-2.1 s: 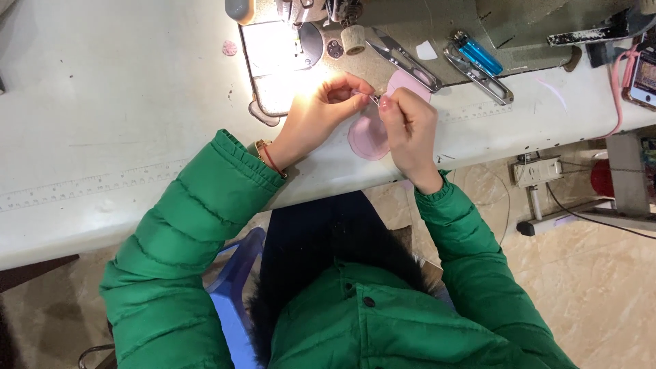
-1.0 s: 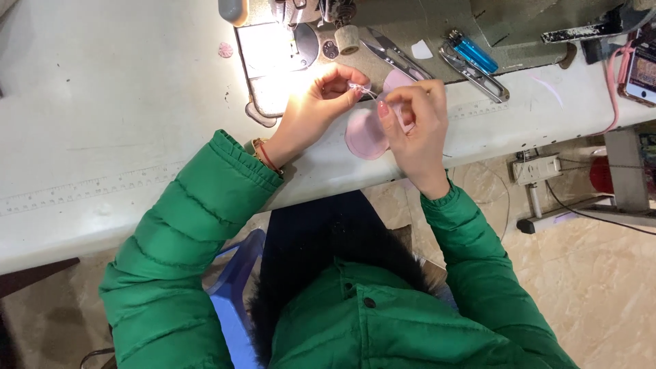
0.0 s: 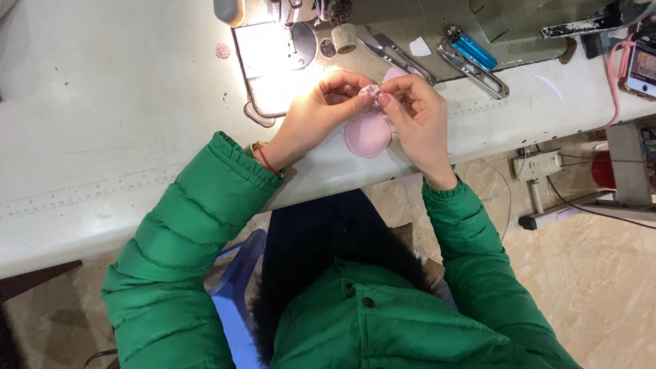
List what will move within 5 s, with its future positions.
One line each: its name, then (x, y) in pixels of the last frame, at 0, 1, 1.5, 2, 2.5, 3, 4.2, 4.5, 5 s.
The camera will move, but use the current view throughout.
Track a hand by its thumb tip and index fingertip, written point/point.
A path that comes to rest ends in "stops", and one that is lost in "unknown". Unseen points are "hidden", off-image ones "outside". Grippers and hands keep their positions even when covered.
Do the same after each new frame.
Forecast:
small gathered pink fabric flower: (370, 94) (360, 87) (349, 81) (355, 83) (356, 86) (353, 80) (354, 95) (352, 98) (355, 81)
left hand: (383, 101)/(381, 88) (358, 81)/(370, 76) (359, 84)/(361, 74) (363, 87)/(365, 74) (364, 91)/(367, 78) (361, 85)/(363, 72) (361, 102)/(362, 93) (358, 106)/(358, 97) (357, 81)/(357, 77)
right hand: (378, 92)/(379, 88) (426, 83)/(418, 78) (411, 90)/(412, 75) (385, 80)/(378, 71) (401, 74)/(401, 78) (424, 117)/(430, 114) (364, 96)/(384, 125) (362, 103)/(380, 129) (363, 130)/(373, 140)

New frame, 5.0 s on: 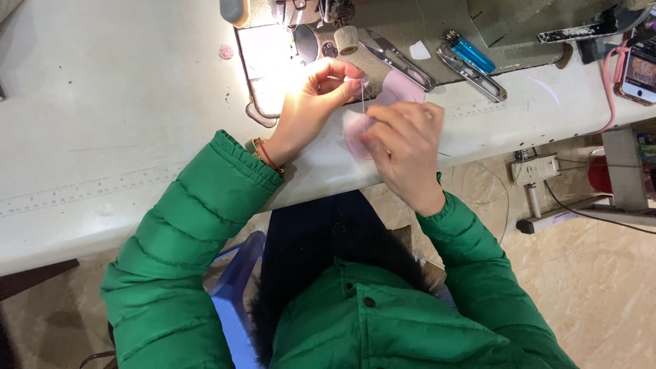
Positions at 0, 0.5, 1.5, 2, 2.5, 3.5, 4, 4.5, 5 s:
small gathered pink fabric flower: (357, 83) (364, 88) (358, 97) (355, 100) (357, 96) (371, 89) (369, 93) (368, 92) (373, 97)
left hand: (359, 83)/(358, 80) (365, 88)/(366, 84) (362, 99)/(364, 96) (362, 107)/(361, 101) (368, 99)/(368, 93) (363, 86)/(371, 72) (365, 93)/(364, 79) (360, 88)/(377, 80) (369, 102)/(375, 85)
right hand: (365, 131)/(374, 141) (415, 93)/(416, 75) (417, 92)/(418, 87) (369, 105)/(378, 120) (377, 91)/(380, 110) (375, 93)/(379, 85) (375, 94)/(378, 91) (371, 102)/(375, 105) (401, 93)/(398, 96)

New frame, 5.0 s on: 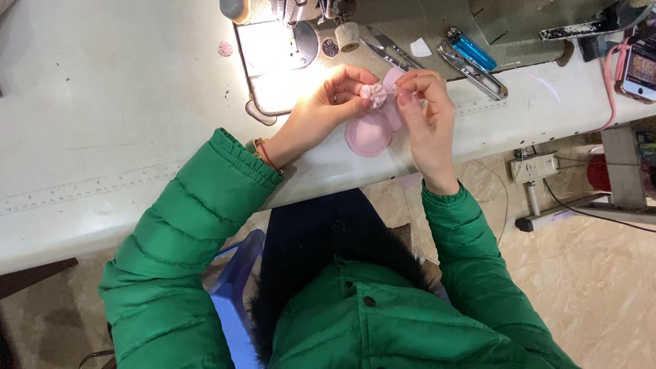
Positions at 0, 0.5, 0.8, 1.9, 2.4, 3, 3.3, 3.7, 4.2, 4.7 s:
small gathered pink fabric flower: (373, 95) (377, 96) (376, 95) (375, 96) (372, 97) (358, 91) (358, 91) (354, 92) (356, 99) (361, 82)
left hand: (369, 100)/(376, 83) (370, 98)/(367, 87) (368, 99)/(369, 86) (378, 99)/(378, 100) (379, 96)/(378, 95) (367, 93)/(369, 88) (365, 91)/(366, 88) (360, 92)/(361, 89) (368, 106)/(365, 99) (354, 71)/(365, 71)
right hand: (401, 91)/(398, 95) (392, 95)/(393, 78) (381, 100)/(384, 91) (379, 101)/(383, 96) (372, 104)/(380, 97) (391, 100)/(390, 102) (442, 89)/(432, 92) (383, 89)/(374, 93) (369, 104)/(386, 127) (364, 123)/(367, 120)

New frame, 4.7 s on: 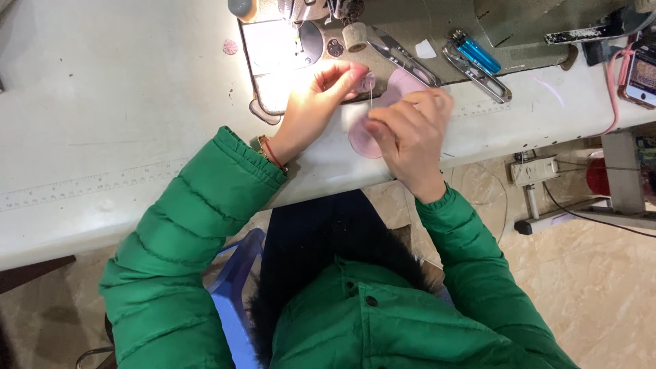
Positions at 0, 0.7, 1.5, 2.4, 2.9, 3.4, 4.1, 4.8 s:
small gathered pink fabric flower: (365, 82) (368, 82) (369, 86) (357, 92) (359, 99) (370, 95) (375, 88) (376, 92)
left hand: (359, 72)/(369, 72) (367, 84)/(369, 72) (369, 86)/(369, 79) (363, 98)/(368, 92) (366, 103)/(365, 96) (377, 100)/(380, 87) (371, 93)/(372, 77) (370, 90)/(374, 87)
right hand: (368, 124)/(371, 120) (383, 93)/(385, 97) (390, 93)/(389, 99) (378, 93)/(388, 114) (372, 107)/(391, 127) (390, 93)/(398, 118) (386, 91)/(386, 92) (386, 92)/(390, 72)

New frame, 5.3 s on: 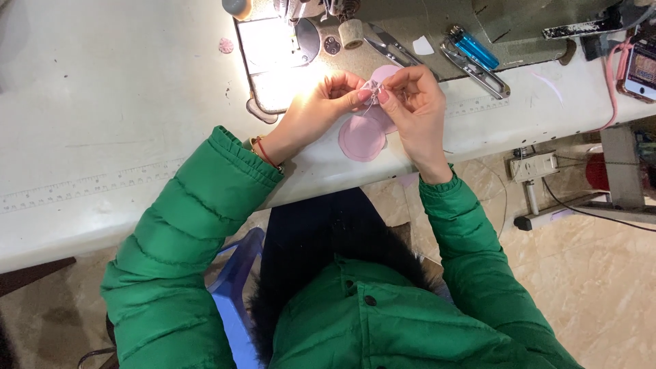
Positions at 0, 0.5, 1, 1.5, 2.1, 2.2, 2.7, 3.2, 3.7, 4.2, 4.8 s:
small gathered pink fabric flower: (371, 92) (371, 92) (369, 90) (370, 93) (362, 93) (364, 93) (363, 92) (352, 91) (355, 96) (355, 85) (355, 87)
left hand: (369, 90)/(368, 97) (368, 93)/(370, 77) (376, 96)/(377, 79) (371, 87)/(385, 74) (370, 90)/(383, 77) (371, 89)/(382, 77) (368, 90)/(369, 86) (357, 94)/(357, 94) (355, 102)/(355, 97) (360, 83)/(359, 82) (361, 86)/(359, 87)
right hand: (379, 90)/(392, 82) (378, 90)/(389, 88) (375, 89)/(388, 89) (397, 79)/(384, 66) (386, 91)/(374, 94) (387, 92)/(372, 92) (433, 84)/(423, 93) (376, 85)/(390, 113) (380, 103)/(397, 122) (394, 109)/(394, 100) (432, 91)/(423, 105)

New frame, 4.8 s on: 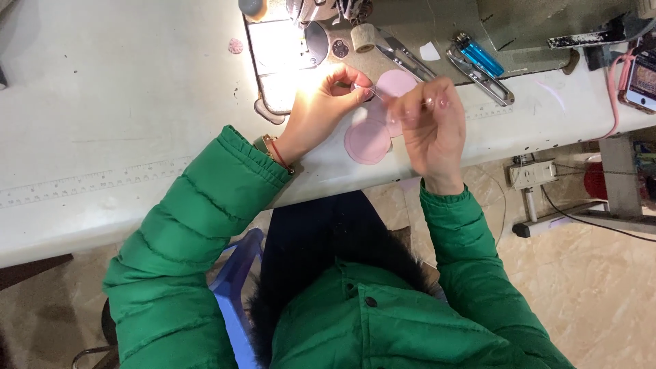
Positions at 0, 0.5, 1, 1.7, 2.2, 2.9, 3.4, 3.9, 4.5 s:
small gathered pink fabric flower: (362, 90) (361, 91) (364, 99) (366, 90) (375, 82) (375, 89) (377, 85) (374, 88) (365, 83)
left hand: (368, 90)/(366, 90) (364, 90)/(365, 91) (361, 105)/(361, 103) (370, 98)/(370, 86) (374, 91)/(373, 62) (380, 94)/(383, 90) (374, 88)/(379, 86) (374, 87)/(386, 75) (366, 83)/(371, 72)
right hand: (440, 96)/(430, 110) (379, 95)/(387, 112) (380, 108)/(394, 127) (389, 92)/(398, 118) (401, 93)/(415, 76) (383, 93)/(387, 92) (418, 86)/(405, 74) (380, 101)/(380, 100) (423, 122)/(420, 125)

